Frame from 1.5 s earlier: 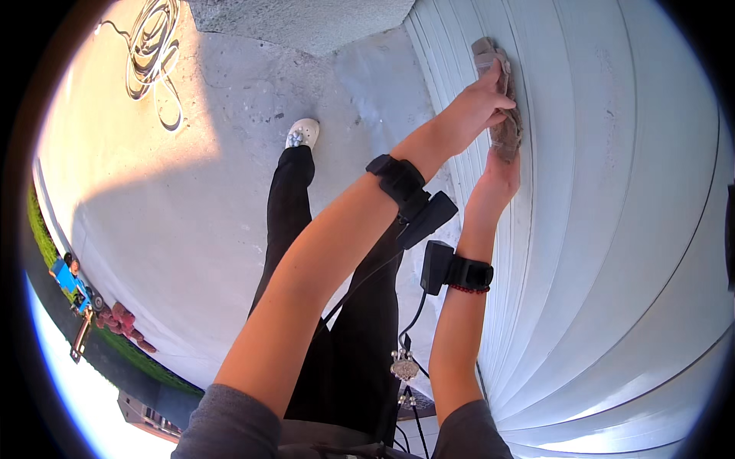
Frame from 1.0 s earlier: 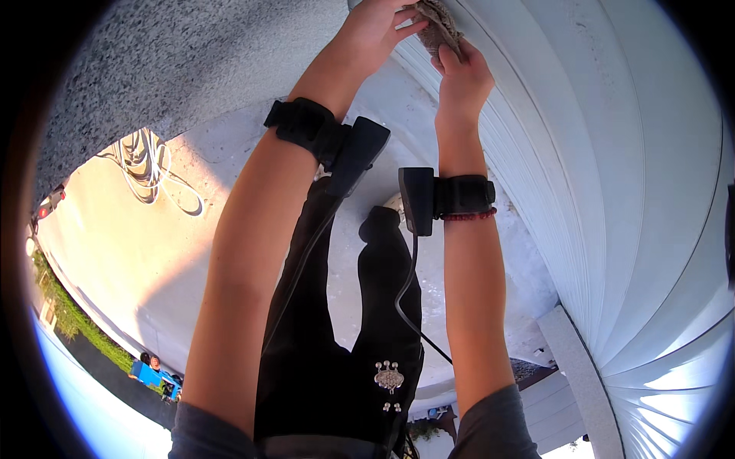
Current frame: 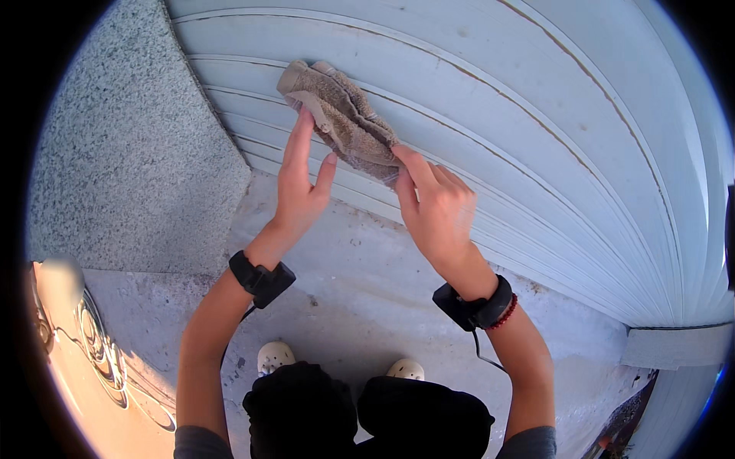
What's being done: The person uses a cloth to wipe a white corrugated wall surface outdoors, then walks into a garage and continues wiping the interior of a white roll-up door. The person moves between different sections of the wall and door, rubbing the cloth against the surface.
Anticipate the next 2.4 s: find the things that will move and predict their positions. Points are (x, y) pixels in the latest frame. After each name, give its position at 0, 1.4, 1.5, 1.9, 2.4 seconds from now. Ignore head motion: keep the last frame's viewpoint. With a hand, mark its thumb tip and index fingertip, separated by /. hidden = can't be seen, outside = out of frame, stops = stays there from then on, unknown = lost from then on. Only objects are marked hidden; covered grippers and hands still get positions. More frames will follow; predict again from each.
gray-brown cloth: (342, 119) (227, 29) (218, 26) (211, 29) (260, 21)
left hand: (332, 156)/(308, 111) (240, 36)/(221, 25) (232, 30)/(213, 20) (230, 39)/(222, 24) (291, 38)/(265, 19)
right hand: (408, 175)/(402, 149) (294, 80)/(269, 46) (275, 72)/(255, 38) (269, 58)/(242, 31) (330, 56)/(305, 23)

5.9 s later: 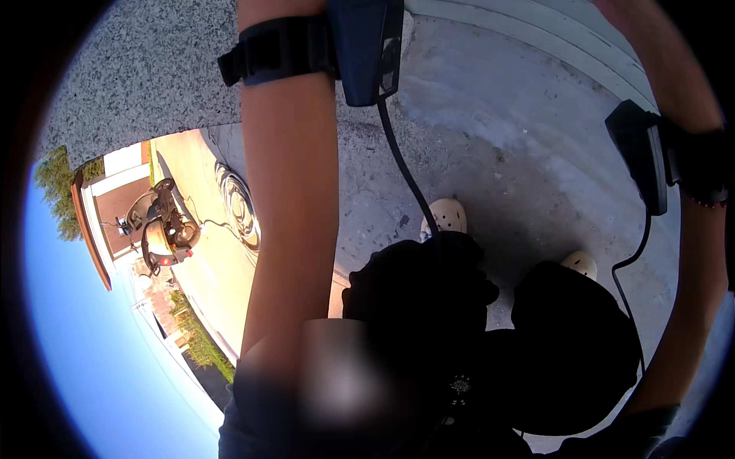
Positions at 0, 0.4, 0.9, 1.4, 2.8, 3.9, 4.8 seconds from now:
gray-brown cloth: hidden (555, 12) (593, 40) (550, 23) outside (550, 35) (524, 61)
right hand: outside outside (642, 29)/(604, 13) (619, 73)/(603, 69) (653, 89)/(611, 58) (661, 69)/(638, 16) (586, 72)/(560, 38)

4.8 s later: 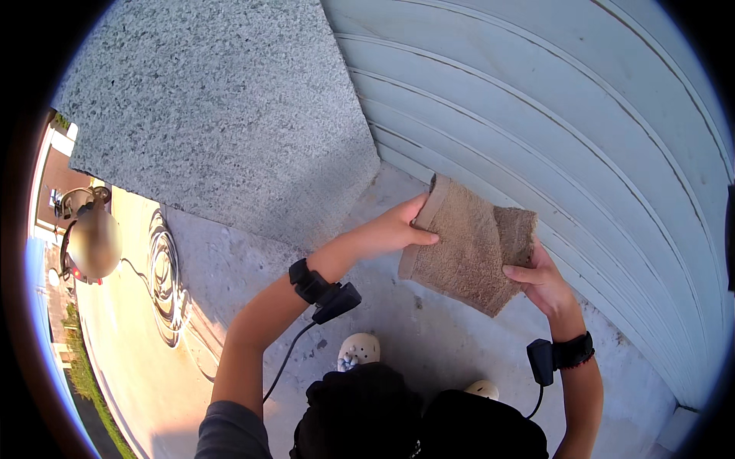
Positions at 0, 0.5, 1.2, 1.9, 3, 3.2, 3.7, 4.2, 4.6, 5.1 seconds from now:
gray-brown cloth: (471, 246) (410, 224) (434, 240) (346, 37) (426, 61) (457, 64) (534, 122) (354, 17) (379, 23) (625, 164)
left hand: (437, 234)/(452, 206) (369, 203)/(356, 217) (392, 223)/(407, 215) (376, 75)/(360, 44) (441, 119)/(445, 77) (461, 131)/(471, 90) (514, 184)/(527, 155) (383, 58)/(359, 30) (413, 69)/(379, 36) (583, 207)/(609, 183)
right hand: (516, 258)/(505, 227) (496, 267)/(482, 271) (470, 247)/(476, 223) (339, 16)/(337, 3) (442, 66)/(434, 42) (471, 80)/(463, 55) (543, 138)/(530, 119) (362, 26)/(353, 1) (392, 34)/(382, 16) (635, 185)/(632, 171)

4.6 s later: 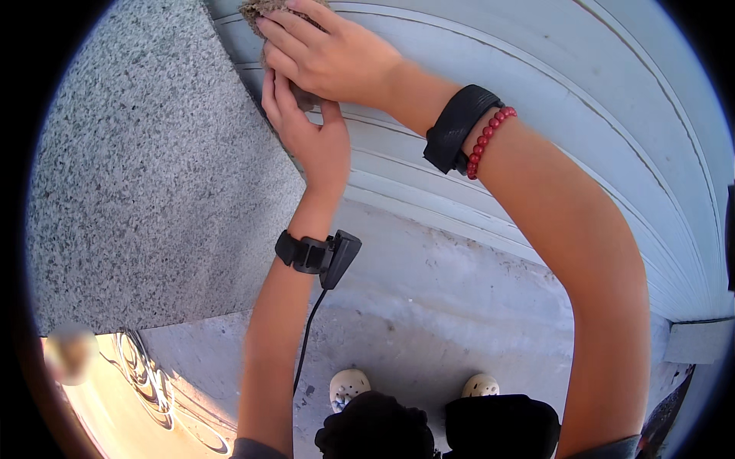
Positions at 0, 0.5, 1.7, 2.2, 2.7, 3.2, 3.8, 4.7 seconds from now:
gray-brown cloth: (285, 46) (580, 153) (298, 79) (608, 221) (557, 218) (303, 118) (552, 213) (346, 180)
left hand: (330, 93)/(287, 62) (540, 204)/(566, 177) (317, 126)/(303, 110) (579, 237)/(595, 224) (521, 237)/(541, 225) (304, 138)/(298, 129) (525, 227)/(532, 217) (336, 196)/(337, 182)
right hand: (302, 57)/(288, 37) (591, 171)/(589, 160) (308, 112)/(308, 108) (612, 232)/(615, 240) (565, 233)/(569, 238) (321, 143)/(314, 141) (557, 229)/(562, 234) (365, 194)/(363, 191)

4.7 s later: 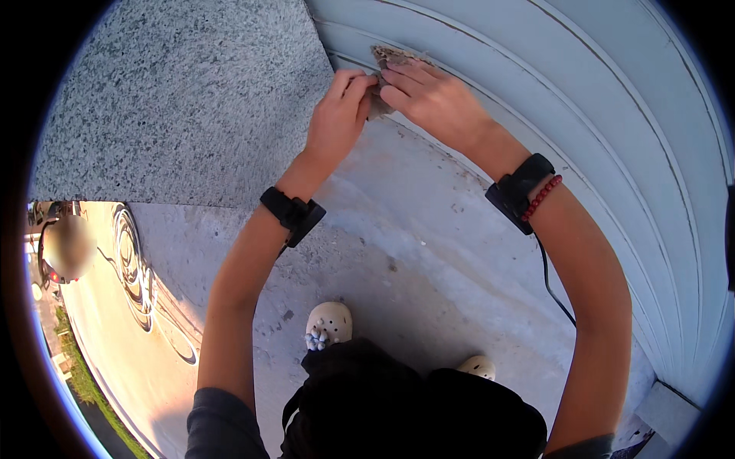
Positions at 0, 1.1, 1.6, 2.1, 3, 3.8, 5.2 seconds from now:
gray-brown cloth: (386, 78) (591, 226) (482, 149) (355, 67) (562, 229) (378, 87) (573, 385)
left hand: (369, 96)/(375, 80) (563, 226)/(564, 225) (446, 158)/(455, 148) (357, 85)/(354, 77) (544, 244)/(548, 241) (374, 106)/(367, 99) (549, 382)/(555, 373)
right hand: (405, 98)/(403, 92) (590, 244)/(591, 245) (497, 174)/(497, 171) (369, 87)/(366, 85) (568, 243)/(568, 240) (390, 103)/(382, 92) (582, 398)/(589, 392)

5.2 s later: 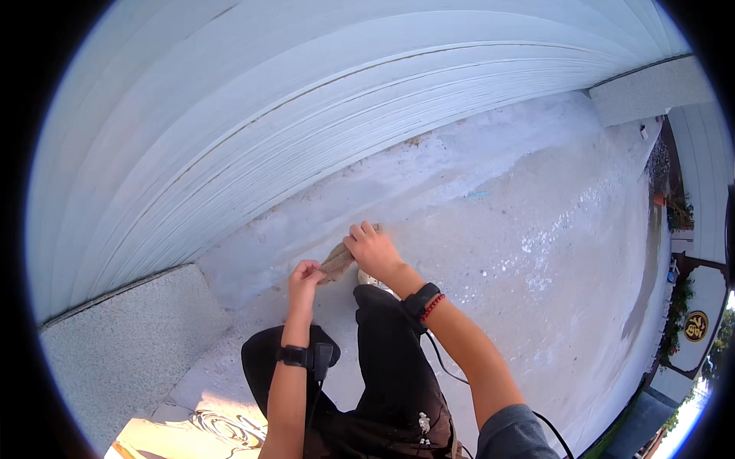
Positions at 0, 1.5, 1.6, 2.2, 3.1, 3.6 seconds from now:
gray-brown cloth: (339, 259) (647, 348) (659, 345) (713, 210) (666, 102) (620, 77)
left hand: (321, 275)/(318, 269) (656, 359)/(656, 357) (670, 345)/(671, 343) (714, 205)/(708, 198) (664, 98)/(663, 98) (620, 70)/(622, 74)
right hand: (358, 255)/(355, 250) (620, 375)/(637, 348) (636, 362)/(655, 334) (712, 233)/(714, 214) (669, 115)/(668, 109) (619, 83)/(620, 82)

